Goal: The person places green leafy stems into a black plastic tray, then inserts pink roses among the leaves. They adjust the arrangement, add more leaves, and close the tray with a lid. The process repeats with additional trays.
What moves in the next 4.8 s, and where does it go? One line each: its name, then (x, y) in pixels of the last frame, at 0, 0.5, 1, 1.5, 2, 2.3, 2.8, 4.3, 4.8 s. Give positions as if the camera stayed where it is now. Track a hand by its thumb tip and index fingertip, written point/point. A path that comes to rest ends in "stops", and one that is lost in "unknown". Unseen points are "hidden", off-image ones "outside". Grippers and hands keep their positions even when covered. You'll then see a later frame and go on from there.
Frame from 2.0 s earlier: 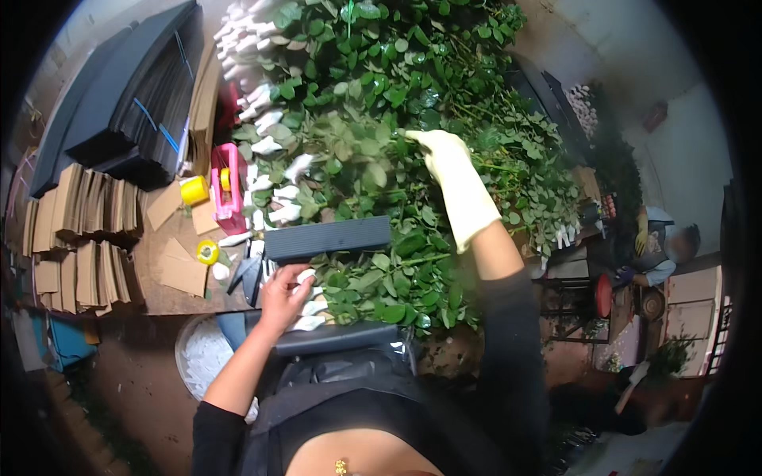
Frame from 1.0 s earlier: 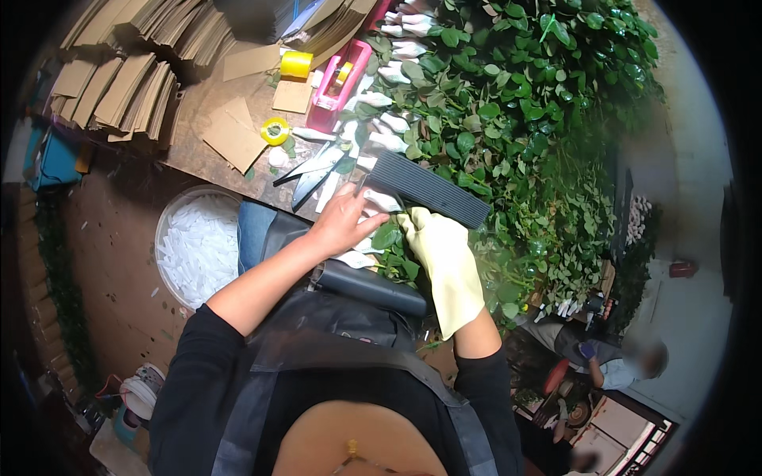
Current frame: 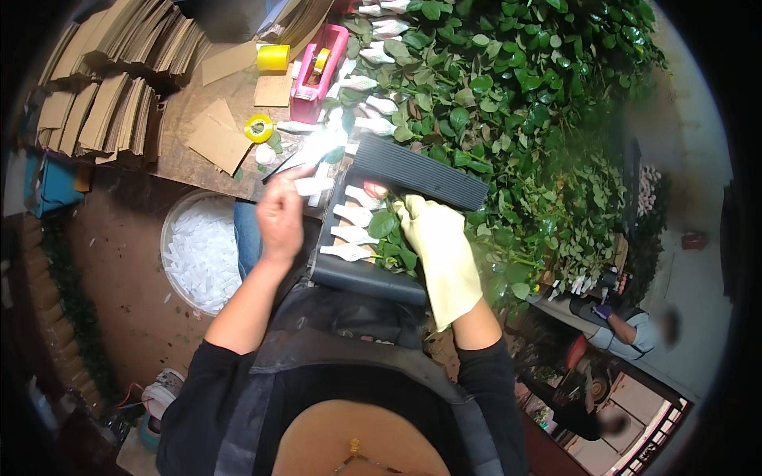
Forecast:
white mesh bud sleeve: (354, 214) (354, 214) (354, 214) (351, 209) (360, 213) (344, 212) (332, 225) hidden hidden
left hand: (303, 182)/(311, 192) (307, 171)/(314, 178) (327, 197)/(319, 213) (332, 201)/(325, 207) (343, 203)/(333, 211) (317, 197)/(321, 203) (354, 234)/(340, 232) (244, 270)/(231, 262) (356, 254)/(353, 194)
right hand: (398, 206)/(411, 204) (388, 209)/(405, 203) (377, 223)/(400, 204) (399, 222)/(410, 196) (392, 225)/(394, 219) (387, 225)/(394, 222) (377, 239)/(388, 234) (369, 256)/(380, 249) (376, 243)/(381, 233)

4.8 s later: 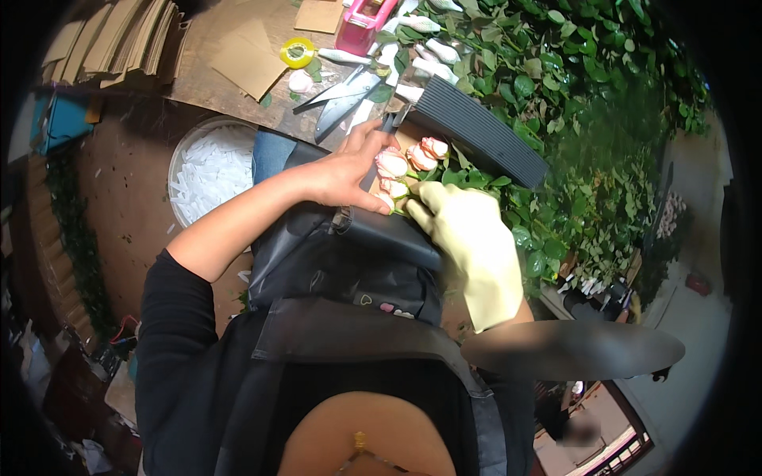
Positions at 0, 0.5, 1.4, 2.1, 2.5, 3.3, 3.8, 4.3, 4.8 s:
black corrugated wrapping sheet: (392, 238) (392, 238) (392, 238) (392, 238) (392, 238) (392, 238) (392, 238) (398, 229) (447, 206)
left hand: (385, 210)/(392, 144) (389, 197)/(390, 141) (391, 186)/(394, 154) (393, 180)/(382, 148) (401, 166)/(398, 140) (401, 155)/(395, 116) (394, 143)/(392, 114) (401, 148)/(403, 119) (400, 145)/(403, 105)
right hand: (412, 202)/(419, 193) (402, 198)/(416, 196) (406, 192)/(414, 182) (425, 171)/(432, 165) (422, 168)/(427, 163) (439, 164)/(424, 152) (458, 292)/(452, 295) (438, 292)/(446, 282) (477, 267)/(482, 235)

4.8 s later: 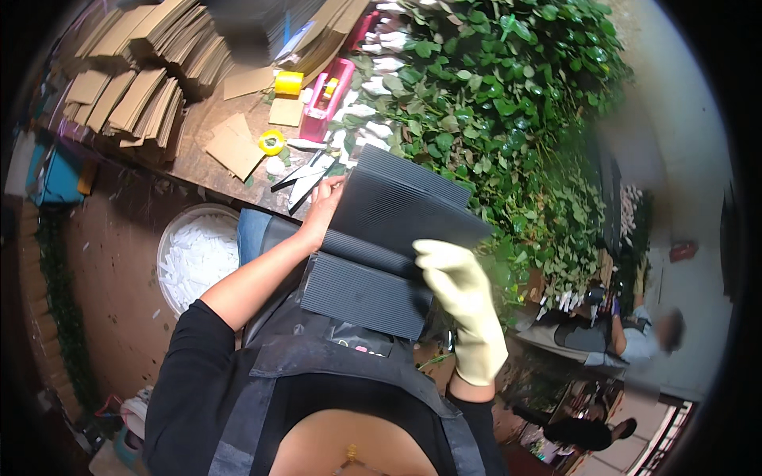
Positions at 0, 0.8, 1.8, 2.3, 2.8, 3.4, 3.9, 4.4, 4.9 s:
black corrugated wrapping sheet: (391, 238) (362, 279) (362, 274) (372, 280) (367, 276) (369, 287) stops
brown cardboard square: (235, 148) (235, 148) (302, 107) (373, 219) (370, 223) (372, 223) (386, 206) stops
pink rose with leafy stem: hidden hidden hidden hidden hidden (436, 162) (417, 274) (413, 278) hidden
pink rose with reddish leaves: hidden hidden hidden hidden hidden hidden hidden (425, 154) (425, 261)
left hand: (356, 212)/(354, 179) (383, 248)/(394, 216) (385, 243)/(400, 210) (372, 250)/(384, 227) (346, 235)/(364, 220) (337, 250)/(351, 233) (346, 272)/(367, 228) (345, 270)/(349, 253) (341, 264)/(358, 211)
right hand: (425, 279)/(425, 257) (327, 227)/(336, 217) (308, 102)/(326, 111) (383, 236)/(387, 247) (376, 242)/(380, 258) (466, 171)/(468, 165) (460, 295)/(447, 283) (452, 174)/(450, 166) (483, 270)/(471, 258)

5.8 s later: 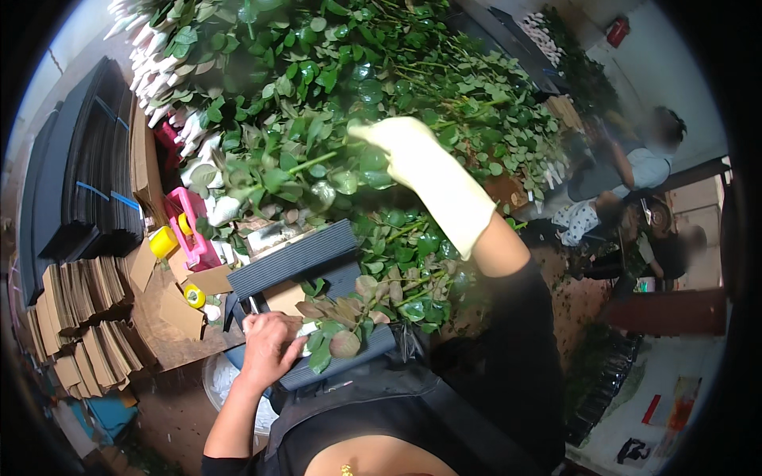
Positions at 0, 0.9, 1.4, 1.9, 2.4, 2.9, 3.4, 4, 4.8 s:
pink rose with leafy stem: hidden hidden hidden hidden (302, 146) (386, 274) (368, 277) stops
pink rose with long leafy stem: hidden hidden hidden hidden hidden hidden hidden (320, 124) (375, 128)
left hand: (303, 342)/(296, 331) (312, 338)/(307, 327) (310, 340)/(304, 327) (309, 341)/(303, 327) (307, 337)/(302, 323) (311, 338)/(301, 308) (306, 334)/(302, 307) (299, 327)/(301, 314) (306, 320)/(305, 310)
right hand: (373, 144)/(362, 137) (352, 112)/(345, 105) (371, 185)/(367, 182) (323, 122)/(319, 118) (356, 125)/(334, 114) (440, 255)/(431, 246) (331, 135)/(334, 127) (336, 127)/(337, 116) (496, 147)/(473, 129)

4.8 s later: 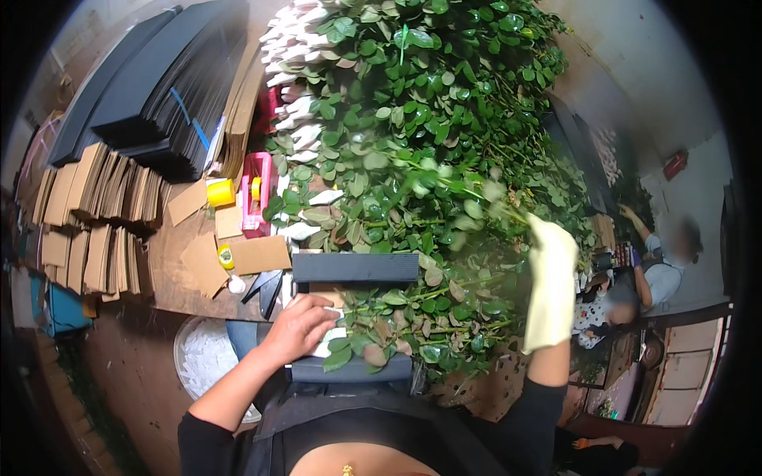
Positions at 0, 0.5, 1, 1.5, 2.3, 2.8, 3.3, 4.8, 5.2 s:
pink rose with long leafy stem: (458, 188) (425, 297) (412, 307) (412, 307) (412, 307) (412, 307) (412, 307) hidden hidden
large pink rose with leafy stem: hidden hidden hidden hidden (396, 169) (403, 149) (408, 133) (363, 294) (363, 292)
white mesh bud sleeve: hidden hidden hidden hidden hidden (306, 127) (311, 111) (329, 293) (263, 303)
left hand: (331, 327)/(335, 317) (333, 318)/(320, 283) (323, 318)/(324, 290) (328, 324)/(332, 297) (326, 336)/(326, 304) (324, 328)/(324, 298) (325, 325)/(327, 294) (318, 296)/(309, 309) (246, 298)/(259, 300)
right hand: (543, 239)/(530, 218) (567, 302)/(554, 285) (525, 268)/(523, 252) (444, 322)/(438, 300) (407, 179)/(408, 177) (436, 161)/(435, 161) (451, 147)/(447, 137) (360, 299)/(368, 290) (354, 296)/(360, 290)

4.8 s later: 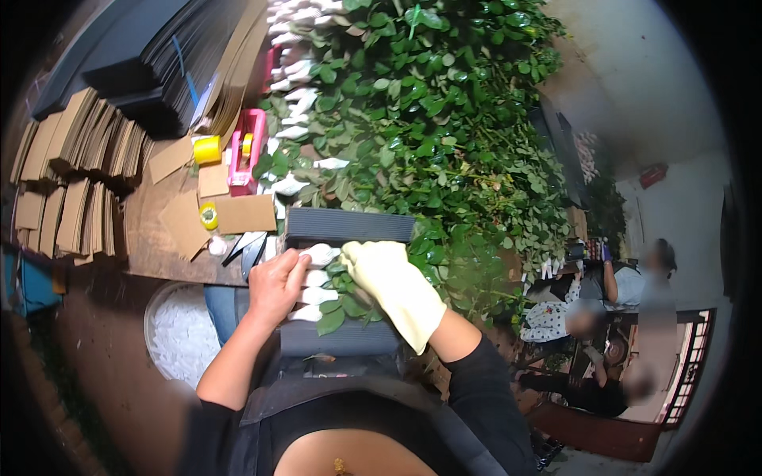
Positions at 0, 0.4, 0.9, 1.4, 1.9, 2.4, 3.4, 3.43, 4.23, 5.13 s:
pink rose with leafy stem: (351, 312) (351, 312) (351, 312) (351, 312) (351, 312) (351, 312) (328, 313) (329, 313) (336, 314) (336, 314)
pink rose with reddish leaves: (354, 297) (354, 297) (354, 297) (354, 297) (347, 294) (334, 295) stops
white mesh bud sleeve: (318, 255) (249, 262) hidden hidden hidden hidden hidden hidden hidden hidden
left hand: (306, 258)/(295, 271) (232, 257)/(245, 260) (282, 257)/(284, 271) (297, 274)/(293, 281) (310, 297)/(296, 293) (275, 306)/(259, 312) (241, 331)/(224, 308) (262, 325)/(240, 294) (323, 304)/(311, 266) (324, 285)/(300, 251)
right hand: (346, 264)/(354, 256) (340, 261)/(346, 255) (342, 262)/(355, 256) (344, 274)/(357, 257) (344, 297)/(356, 293) (340, 308)/(343, 298) (376, 322)/(354, 318) (372, 320)/(352, 316) (340, 297)/(343, 288) (335, 269)/(337, 266)

